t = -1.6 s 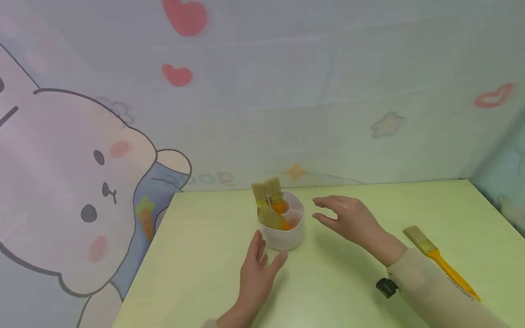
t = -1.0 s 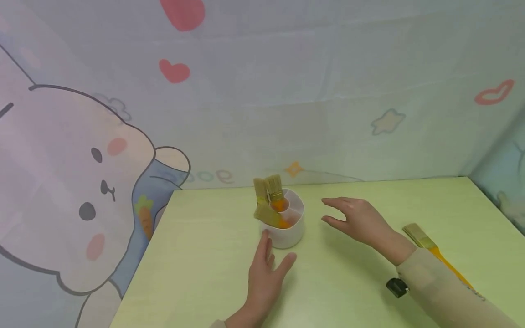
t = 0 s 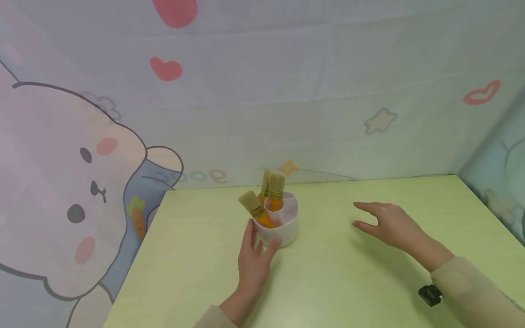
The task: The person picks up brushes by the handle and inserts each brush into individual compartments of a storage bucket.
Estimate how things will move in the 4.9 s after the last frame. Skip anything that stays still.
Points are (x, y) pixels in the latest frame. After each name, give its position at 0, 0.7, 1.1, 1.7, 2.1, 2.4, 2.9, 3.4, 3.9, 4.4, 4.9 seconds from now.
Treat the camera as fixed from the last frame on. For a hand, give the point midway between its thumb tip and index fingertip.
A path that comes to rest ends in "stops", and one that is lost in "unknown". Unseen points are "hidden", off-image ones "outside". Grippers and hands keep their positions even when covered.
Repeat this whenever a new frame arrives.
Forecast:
orange-handled paintbrush: hidden (429, 256) (429, 256) (429, 256) (429, 256) (429, 256) (423, 249) (423, 248) (424, 249) (423, 247) (416, 246)
right hand: (347, 211) (370, 219) (382, 223) (405, 231) (411, 237) (414, 242) (415, 244) (415, 245) (417, 247) (417, 246) (410, 244)

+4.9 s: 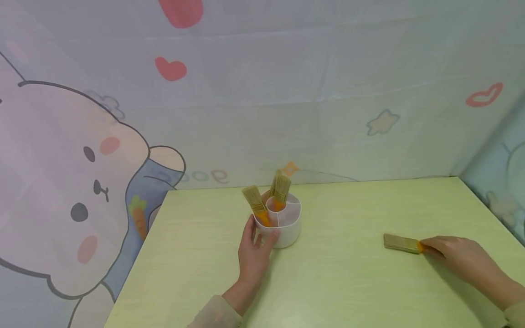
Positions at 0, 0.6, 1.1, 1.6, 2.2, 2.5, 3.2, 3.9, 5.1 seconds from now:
orange-handled paintbrush: (422, 247) (390, 234) (347, 218) (311, 205) (282, 196) (275, 197) (276, 206) (281, 209) (277, 217)
right hand: (412, 245) (381, 232) (341, 218) (308, 206) (280, 194) (274, 197) (276, 207) (280, 210) (278, 217)

